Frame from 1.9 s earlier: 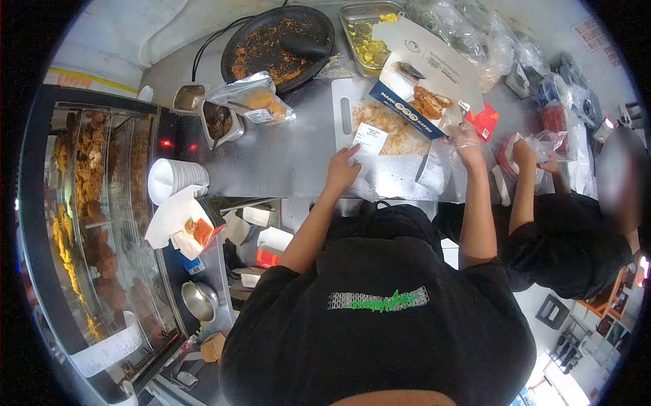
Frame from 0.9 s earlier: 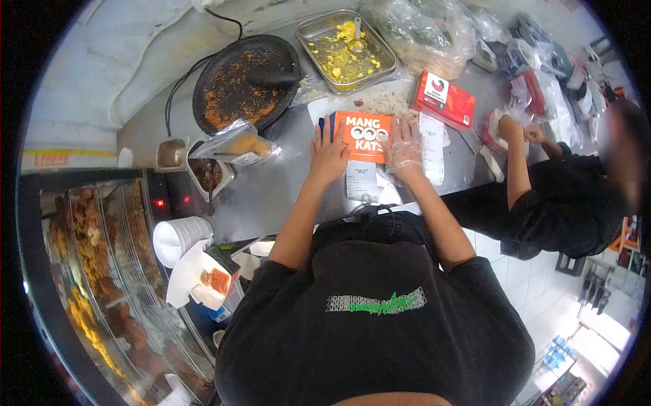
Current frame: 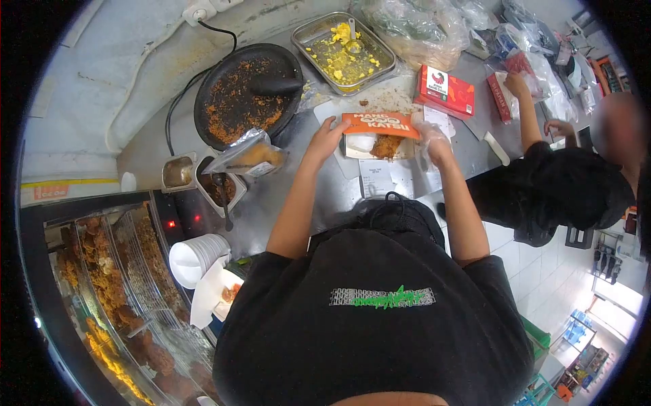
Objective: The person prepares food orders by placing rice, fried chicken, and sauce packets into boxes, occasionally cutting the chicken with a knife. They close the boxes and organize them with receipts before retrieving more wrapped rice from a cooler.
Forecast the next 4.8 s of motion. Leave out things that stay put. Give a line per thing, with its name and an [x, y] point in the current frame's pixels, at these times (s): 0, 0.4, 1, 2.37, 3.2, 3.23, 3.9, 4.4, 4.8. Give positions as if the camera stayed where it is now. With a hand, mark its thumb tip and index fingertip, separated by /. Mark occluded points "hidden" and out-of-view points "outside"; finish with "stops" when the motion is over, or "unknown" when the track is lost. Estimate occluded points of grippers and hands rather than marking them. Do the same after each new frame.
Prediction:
orange Mang Katsu box: [378, 134] [375, 137] [376, 133] [380, 111] stops
red chicken box with rooster logo: [445, 92] [445, 92] [445, 92] [441, 87] [506, 83] [506, 83] [509, 90] [507, 92] [504, 89]
long paper receipt: [437, 124] [437, 124] [437, 124] [437, 124] [491, 103] [491, 103] [496, 105] stops
left hand: [347, 122]/[336, 121] [348, 135]/[340, 120] [362, 153]/[380, 127] [433, 158]/[436, 132] [485, 120]/[481, 110] [486, 118]/[482, 108] [512, 76]/[495, 68] [505, 78]/[496, 69] [504, 90]/[511, 83]
right hand: [415, 124]/[413, 122] [411, 130]/[413, 123] [400, 152]/[381, 119] [452, 109]/[449, 72] [517, 104]/[516, 76] [517, 105]/[516, 77] [522, 106]/[528, 89] [520, 109]/[524, 89] [516, 109]/[519, 85]

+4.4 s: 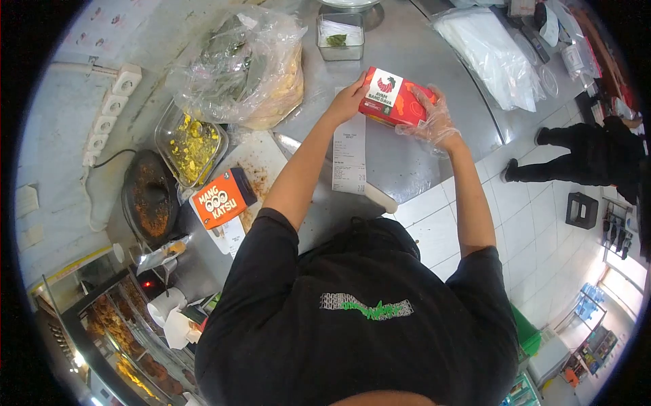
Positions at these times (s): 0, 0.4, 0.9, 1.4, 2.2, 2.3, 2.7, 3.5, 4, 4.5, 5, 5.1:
orange Mang Katsu box: [223, 199] [223, 199] [223, 199] [223, 199] [265, 172] [288, 148] [321, 102] [307, 133] [293, 163] stops
short paper receipt: [232, 234] [232, 234] [232, 234] [232, 234] [266, 219] [276, 199] [312, 161] [307, 186] [302, 203] stops
red chicken box with rooster logo: [396, 98] [390, 94] [395, 84] [405, 76] stops
long paper receipt: [349, 145] [349, 145] [357, 130] [372, 144] [372, 144] [372, 144] [372, 144] [372, 144] [372, 144] hidden hidden hidden
left hand: [372, 87]/[366, 73] [372, 108]/[386, 89] [372, 142]/[379, 125] [268, 196]/[262, 186] [259, 226]/[253, 207] [269, 209]/[264, 187] [305, 174]/[303, 153] [321, 204]/[320, 191] [218, 340]/[217, 338] [204, 347]/[200, 347] stops
right hand: [402, 130]/[415, 89] [399, 130]/[404, 87] [389, 106]/[389, 69] [287, 170]/[270, 131] [273, 195]/[244, 152] [294, 173]/[267, 124] [333, 129]/[313, 76] [322, 148]/[294, 122] [211, 286]/[203, 275] [190, 339]/[183, 336] [199, 341]/[201, 336] [200, 342]/[202, 335]

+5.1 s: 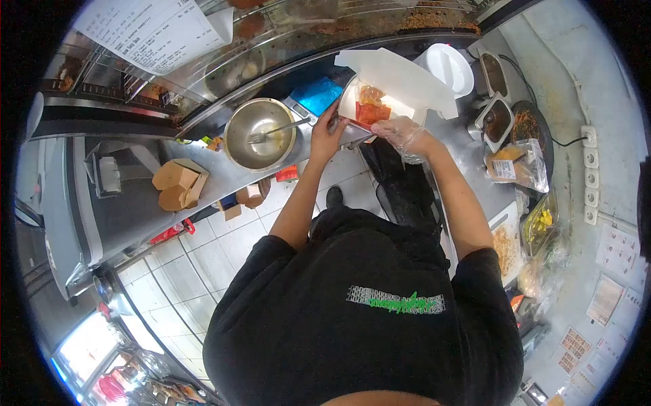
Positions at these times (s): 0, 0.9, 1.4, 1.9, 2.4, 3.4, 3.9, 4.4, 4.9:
open takeaway box, white inside: [387, 95] [461, 142] [490, 189] stops
open takeaway box, white inside: hidden [373, 95] [391, 105] [389, 102] [389, 102] [389, 102] [392, 105] [391, 105] [473, 169]
orange-red sauce packet: hidden hidden hidden [485, 188] [374, 102] stops
orange-red sauce packet: hidden hidden hidden hidden [445, 128] [471, 165] [368, 169] [368, 152] [417, 193]
brown sambal packet: [370, 95] [370, 95] [390, 100] [409, 104] [427, 109] [476, 187] stops
left hand: [349, 122]/[336, 101] [360, 123]/[329, 114] [368, 129]/[337, 121] [375, 175]/[353, 159] [357, 150]/[338, 134] [458, 154]/[465, 159] [368, 173]/[364, 150] [362, 135]/[358, 131] [416, 174]/[416, 163]
right hand: [376, 131]/[377, 131] [433, 198]/[428, 187] [474, 194]/[478, 181] [486, 189]/[492, 175] [433, 132]/[443, 117] [493, 201]/[499, 194] [401, 153]/[401, 142] [371, 141]/[374, 140] [438, 203]/[437, 192]

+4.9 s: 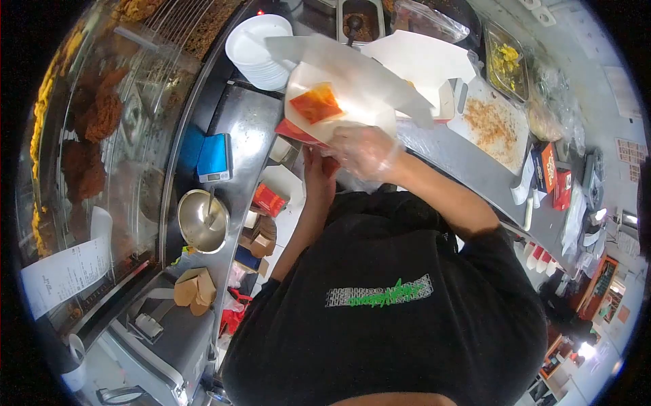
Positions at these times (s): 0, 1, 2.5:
open takeaway box, white inside: [341, 99] [511, 121] [523, 152]
open takeaway box, white inside: hidden [342, 82] [346, 104]
orange-red sauce packet: [328, 162] hidden [352, 121]
left hand: [314, 147]/[313, 134] [334, 110]/[333, 107] [378, 235]/[362, 217]
right hand: [342, 159]/[333, 151] [497, 149]/[496, 138] [367, 186]/[346, 166]

